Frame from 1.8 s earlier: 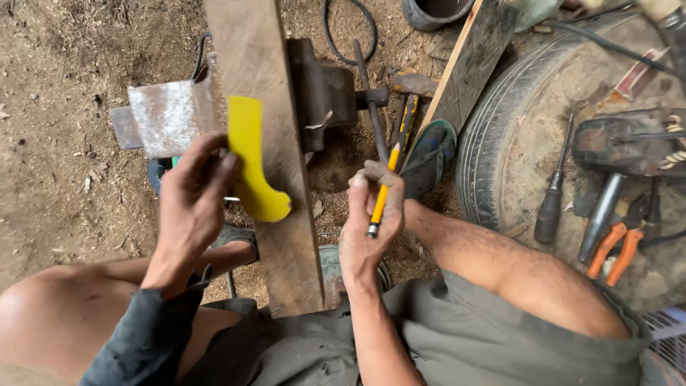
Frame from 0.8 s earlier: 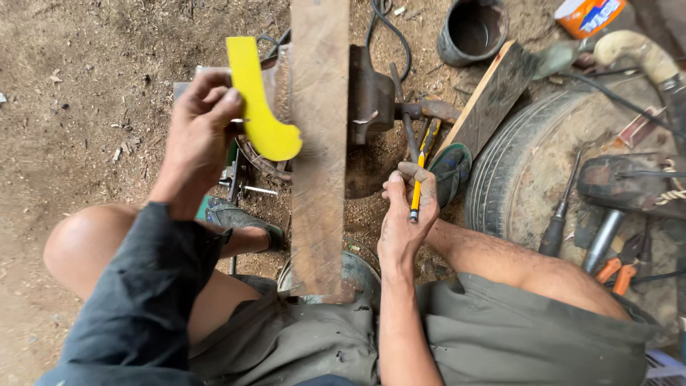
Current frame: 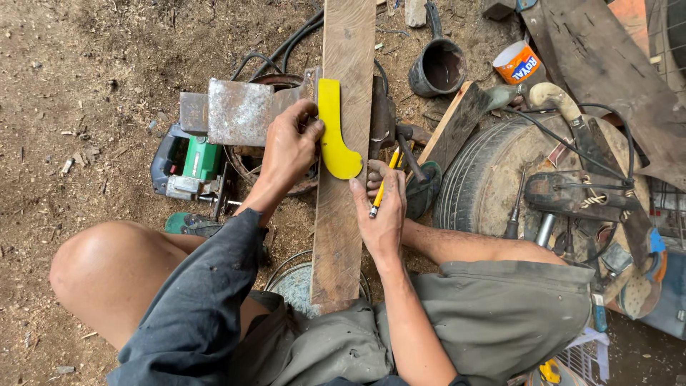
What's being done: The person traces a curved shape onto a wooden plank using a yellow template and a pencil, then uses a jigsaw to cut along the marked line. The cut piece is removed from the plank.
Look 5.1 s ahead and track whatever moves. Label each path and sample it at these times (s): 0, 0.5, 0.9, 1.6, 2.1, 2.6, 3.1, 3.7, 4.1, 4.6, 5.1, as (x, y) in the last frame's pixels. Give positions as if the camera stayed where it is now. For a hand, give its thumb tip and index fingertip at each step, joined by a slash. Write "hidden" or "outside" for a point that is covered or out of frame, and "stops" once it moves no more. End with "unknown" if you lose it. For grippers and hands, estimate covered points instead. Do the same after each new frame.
yellow curved template: (333, 132) (334, 129) (335, 131) (337, 131) (338, 129) (337, 129) (344, 132) (340, 142) (349, 137) (343, 129) (341, 129)
yellow pencil: (385, 182) (392, 190) (380, 181) (382, 180) (383, 179) (383, 179) (388, 183) (432, 174) (387, 173) (387, 166) (386, 165)
left hand: (320, 123)/(317, 105) (321, 121)/(319, 103) (322, 123)/(317, 103) (324, 126)/(320, 107) (325, 123)/(322, 107) (325, 125)/(322, 109) (300, 114)/(307, 107) (336, 189)/(320, 182) (312, 132)/(309, 116) (334, 135)/(326, 105) (333, 136)/(328, 114)
right hand: (354, 183)/(372, 164) (368, 186)/(378, 175) (348, 180)/(367, 159) (352, 181)/(367, 161) (355, 179)/(367, 162) (355, 179)/(367, 161) (360, 181)/(373, 165) (412, 168)/(420, 162) (356, 180)/(371, 154) (360, 170)/(369, 152) (359, 168)/(369, 151)

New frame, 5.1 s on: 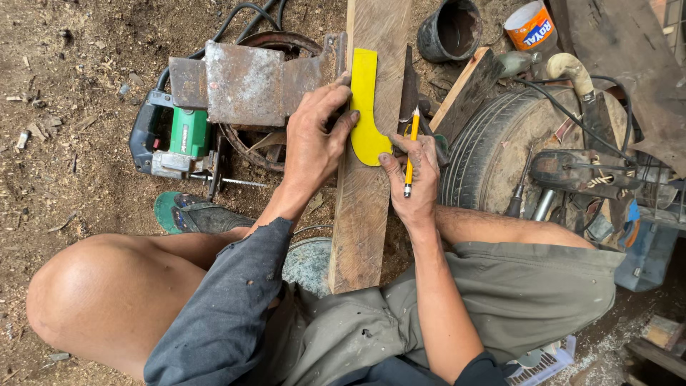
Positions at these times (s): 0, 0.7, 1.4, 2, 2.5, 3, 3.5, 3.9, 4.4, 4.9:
yellow pencil: (412, 152) (411, 151) (411, 151) (430, 84) (414, 76) (412, 76) (418, 130) (444, 161) (409, 194) (388, 197)
left hand: (355, 117)/(350, 91) (354, 117)/(352, 93) (361, 126)/(359, 99) (364, 135)/(358, 94) (363, 135)/(356, 94) (362, 134)/(356, 95) (363, 136)/(357, 98) (363, 137)/(357, 100) (366, 138)/(358, 106) (368, 137)/(357, 111)
right hand: (381, 155)/(392, 136) (381, 153)/(393, 134) (381, 153)/(391, 134) (417, 64)/(411, 51) (401, 59)/(392, 38) (392, 49)/(390, 51) (391, 115)/(391, 116) (421, 139)/(418, 138) (390, 179)/(394, 170) (374, 180)/(378, 169)

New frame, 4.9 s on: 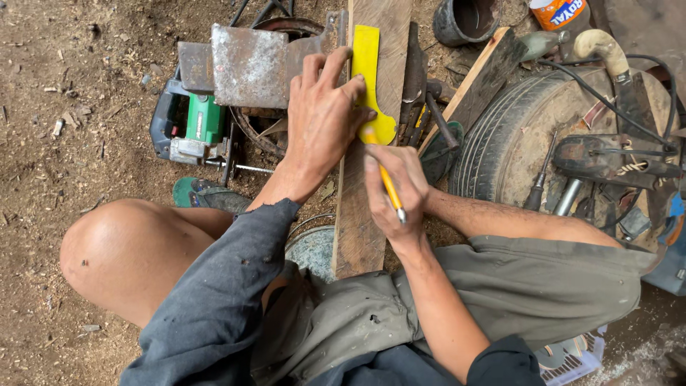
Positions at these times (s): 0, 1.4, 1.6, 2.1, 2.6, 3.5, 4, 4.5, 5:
yellow curved template: (369, 86) (367, 81) (367, 82) (365, 85) (364, 84) (382, 119) (384, 117) (382, 90) (380, 81)
yellow pencil: (387, 179) (416, 146) (439, 94) (400, 86) (421, 134) (379, 173) (373, 162) (429, 156) (441, 139)
left hand: (371, 119)/(358, 92) (369, 114)/(362, 82) (368, 115)/(361, 83) (366, 114)/(359, 83) (363, 115)/(356, 84) (368, 83)/(364, 75) (372, 75)/(370, 68) (367, 80)/(365, 69) (366, 83)/(366, 72)
right hand: (374, 162)/(377, 149) (395, 138)/(411, 113) (428, 81)/(429, 63) (390, 66)/(389, 58) (410, 121)/(403, 118) (366, 155)/(369, 147) (356, 145)/(365, 141) (415, 150)/(413, 143) (427, 134)/(424, 131)

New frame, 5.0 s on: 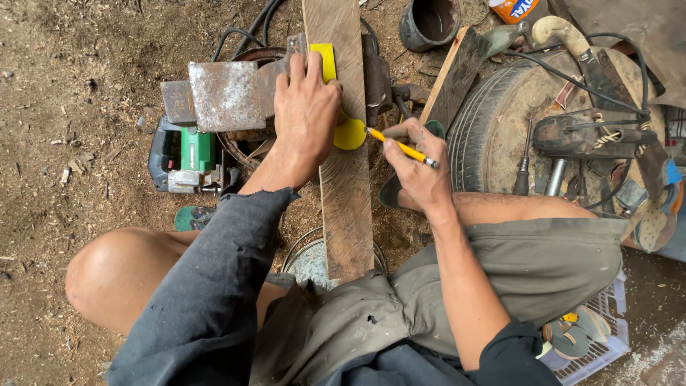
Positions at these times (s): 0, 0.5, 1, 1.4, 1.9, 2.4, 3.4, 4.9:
yellow curved template: (340, 102) (332, 94) (332, 93) (333, 93) outside outside (356, 18) (355, 13)
yellow pencil: (402, 147) (379, 31) (365, 18) (415, 53) (426, 75) (406, 78) (390, 76) (386, 69)
left hand: (327, 106)/(325, 96) (326, 103)/(326, 89) (326, 106)/(325, 87) (330, 110)/(327, 90) outside (379, 34)/(378, 40) outside outside
right hand: (388, 144)/(386, 141) (355, 26)/(359, 34) (341, 21)/(347, 29) (400, 45)/(389, 52) (406, 67)/(402, 57) (376, 58)/(380, 54) (366, 70)/(373, 61) (365, 69)/(371, 50)

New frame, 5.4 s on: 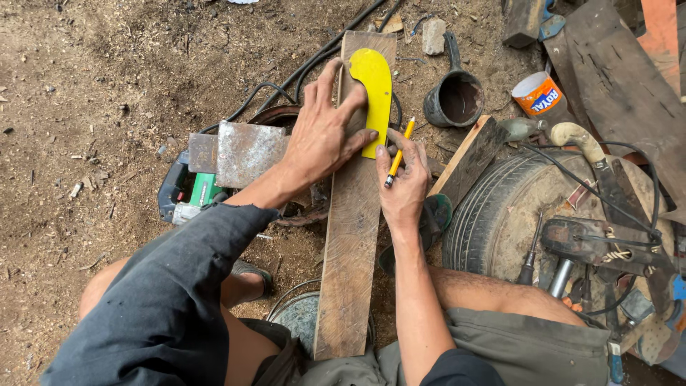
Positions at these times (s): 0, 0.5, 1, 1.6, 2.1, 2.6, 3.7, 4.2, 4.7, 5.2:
yellow curved template: (377, 100) (378, 101) (377, 102) (376, 102) (377, 100) (375, 96) (374, 113) stops
yellow pencil: (400, 153) (401, 152) (400, 154) (400, 152) (402, 133) (402, 128) (412, 30) (324, 40) (359, 3) (425, 71)
left hand: (373, 137)/(364, 92) (364, 131)/(363, 91) (368, 143)/(366, 97) (369, 141)/(365, 105) (368, 135)/(364, 98) (368, 134)/(363, 96) (353, 140)/(360, 110) stops
right hand: (379, 149)/(390, 131) (381, 150)/(389, 134) (381, 150)/(390, 135) (386, 143)/(392, 129) (379, 134)/(388, 110) (387, 125)/(392, 106) (389, 30)/(389, 29) (313, 60)/(336, 50) (340, 17)/(353, 21) (401, 72)/(405, 78)

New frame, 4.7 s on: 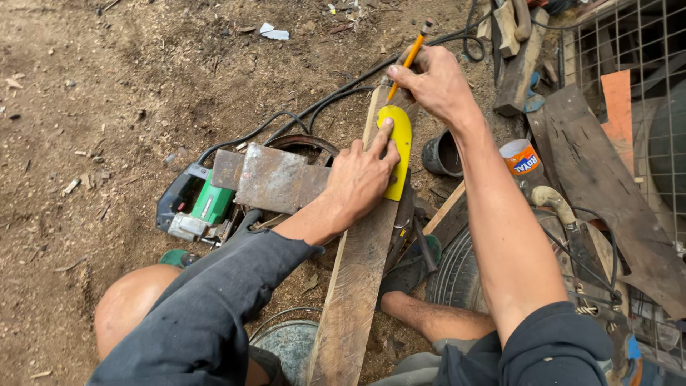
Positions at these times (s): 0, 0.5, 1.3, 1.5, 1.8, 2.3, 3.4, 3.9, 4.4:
yellow curved template: (401, 150) (402, 153) (397, 104) (396, 101) (397, 102) (398, 103) hidden hidden hidden
yellow pencil: (408, 62) (455, 123) (433, 197) (453, 201) (438, 216) (432, 213) (400, 203) (396, 210) (392, 217)
left hand: (380, 168)/(389, 143) (382, 168)/(391, 145) (407, 149)/(403, 141) stops
right hand: (392, 70)/(399, 75) (436, 120)/(437, 126) (423, 190)/(421, 188) (445, 192)/(439, 187) (435, 208)/(432, 203) (425, 205)/(423, 200) (391, 194)/(395, 192) (368, 195)/(378, 202) (385, 213)/(391, 207)

